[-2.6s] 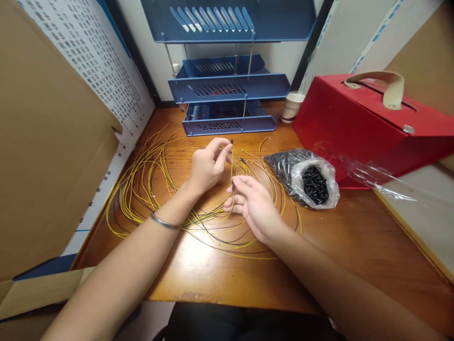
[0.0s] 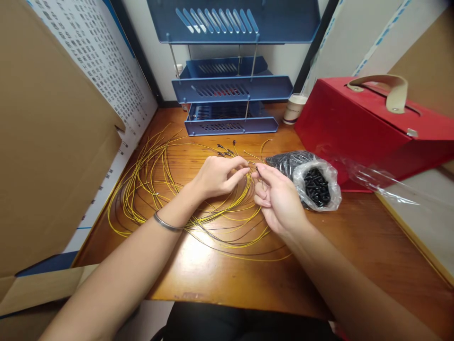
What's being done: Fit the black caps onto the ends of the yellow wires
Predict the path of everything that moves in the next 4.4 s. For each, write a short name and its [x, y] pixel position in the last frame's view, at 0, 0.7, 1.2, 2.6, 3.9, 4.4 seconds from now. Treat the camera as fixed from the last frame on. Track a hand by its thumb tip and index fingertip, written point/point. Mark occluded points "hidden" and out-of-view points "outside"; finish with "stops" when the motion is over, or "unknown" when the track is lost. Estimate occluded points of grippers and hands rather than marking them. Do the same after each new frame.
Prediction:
single yellow wire: [254, 172] [240, 173] [241, 181] [255, 185] [253, 188] [263, 185]
small black cap: hidden hidden hidden [250, 170] [249, 171] [259, 166]
left hand: [247, 171]/[246, 171] [233, 147]/[233, 150] [237, 161]/[241, 135] [231, 210]/[227, 211] [232, 205]/[232, 209] [237, 208]/[222, 207]
right hand: [255, 165]/[257, 168] [243, 172]/[244, 176] [240, 174]/[241, 178] [251, 167]/[253, 170] [246, 167]/[250, 173] [258, 163]/[260, 167]

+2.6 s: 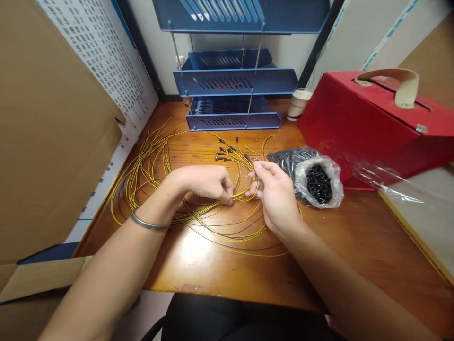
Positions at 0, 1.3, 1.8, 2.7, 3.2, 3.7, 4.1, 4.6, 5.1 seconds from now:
single yellow wire: [256, 180] [254, 183] [265, 180] [271, 174] [265, 175] [270, 178] stops
small black cap: [252, 165] [250, 166] [260, 161] [270, 157] [268, 159] stops
left hand: [232, 204]/[227, 206] [232, 200]/[232, 204] [237, 202]/[222, 202] [254, 207]/[242, 203] [256, 204]/[246, 201] [243, 192]/[242, 198] [258, 192]/[255, 193] [247, 182]/[245, 186] [245, 183]/[251, 184]
right hand: [253, 162]/[254, 166] [248, 162]/[252, 168] [260, 158]/[262, 162] [272, 153]/[272, 156] [268, 152]/[268, 155] [265, 150]/[269, 157] [269, 148]/[271, 155] [266, 152]/[269, 157] [268, 153]/[270, 155]

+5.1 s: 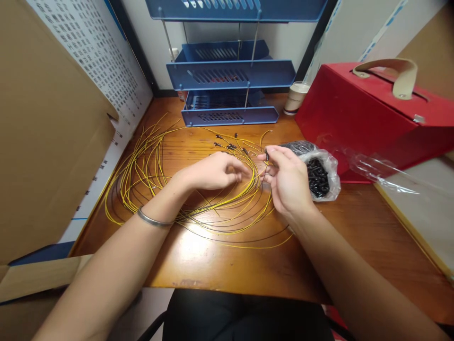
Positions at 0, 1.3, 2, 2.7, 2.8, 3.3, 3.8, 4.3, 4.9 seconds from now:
single yellow wire: [266, 172] [239, 154] [234, 151] [237, 149] [238, 149] [241, 152] [246, 159] [269, 171] [283, 203]
small black cap: [267, 155] [253, 166] [253, 167] hidden hidden hidden hidden hidden hidden
left hand: [243, 178]/[249, 180] [214, 117]/[217, 133] [202, 110]/[205, 129] [212, 112]/[213, 131] [213, 112]/[214, 131] [216, 112]/[219, 131] [236, 123]/[238, 139] [280, 185]/[264, 204] [274, 214]/[269, 201]
right hand: [266, 147]/[268, 150] [251, 159]/[251, 161] [250, 159]/[251, 165] [323, 169]/[322, 164] [322, 168]/[322, 162] [265, 166]/[264, 172] [247, 168]/[241, 171] [272, 149]/[258, 171] [284, 144]/[281, 155]

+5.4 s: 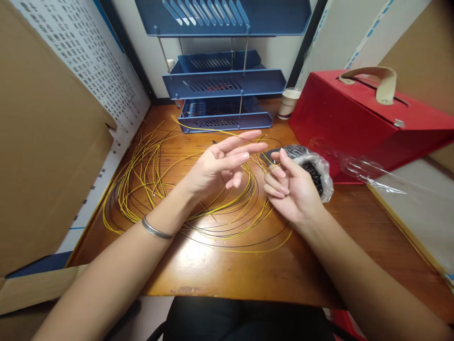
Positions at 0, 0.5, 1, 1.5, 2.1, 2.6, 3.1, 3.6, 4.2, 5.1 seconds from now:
single yellow wire: [262, 139] [261, 206] [252, 214] [235, 199] [231, 195] [247, 221] [247, 227] hidden hidden hidden
bunch of uncapped yellow wires: [247, 229] [247, 229] [247, 229] [247, 229] [247, 229] [247, 229] [252, 226] stops
left hand: [247, 155]/[258, 139] [253, 171]/[255, 180] [241, 165]/[238, 175] [199, 128]/[193, 146] [168, 136]/[149, 152] [197, 160]/[181, 159] [258, 196]/[237, 193] [234, 189]/[225, 194] [251, 190]/[247, 180] [253, 180]/[247, 173]
right hand: [277, 145]/[273, 156] [281, 147]/[278, 153] [285, 148]/[276, 148] [286, 154]/[262, 177] [298, 145]/[292, 154] [266, 169]/[266, 165] [270, 186]/[279, 181] [271, 175]/[274, 168] [265, 180]/[267, 175] [265, 174]/[273, 161]

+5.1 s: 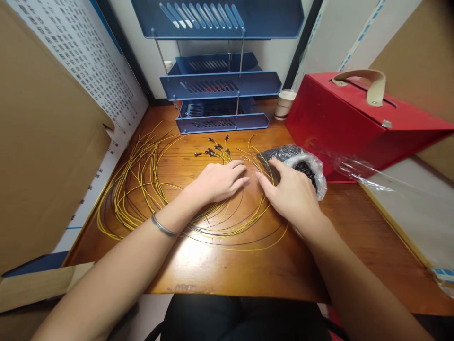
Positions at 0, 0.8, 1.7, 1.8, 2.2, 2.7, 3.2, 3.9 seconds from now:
bunch of uncapped yellow wires: [250, 223] [249, 223] [249, 224] [249, 224] [253, 223] [257, 227] [262, 232] [266, 233]
left hand: [249, 180]/[243, 173] [251, 179]/[248, 169] [225, 160]/[224, 158] [227, 162]/[225, 159] [250, 178]/[249, 164] [250, 171]/[247, 160] [249, 168]/[246, 157] [248, 168]/[244, 164]
right hand: [261, 174]/[268, 161] [252, 182]/[259, 179] [250, 181]/[251, 172] [253, 172]/[248, 167] [252, 137]/[259, 132] unknown

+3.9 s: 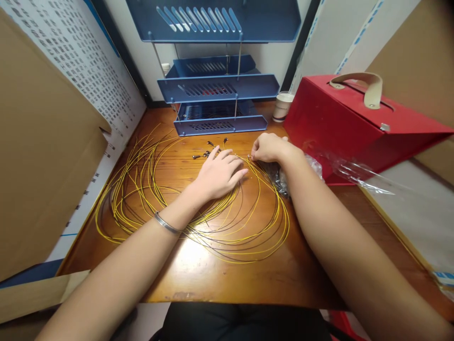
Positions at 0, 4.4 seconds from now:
bunch of uncapped yellow wires: [266, 237] [256, 233]
left hand: [247, 171]/[244, 167] [198, 158]/[197, 158]
right hand: [252, 157]/[253, 156] [213, 269]/[200, 233]

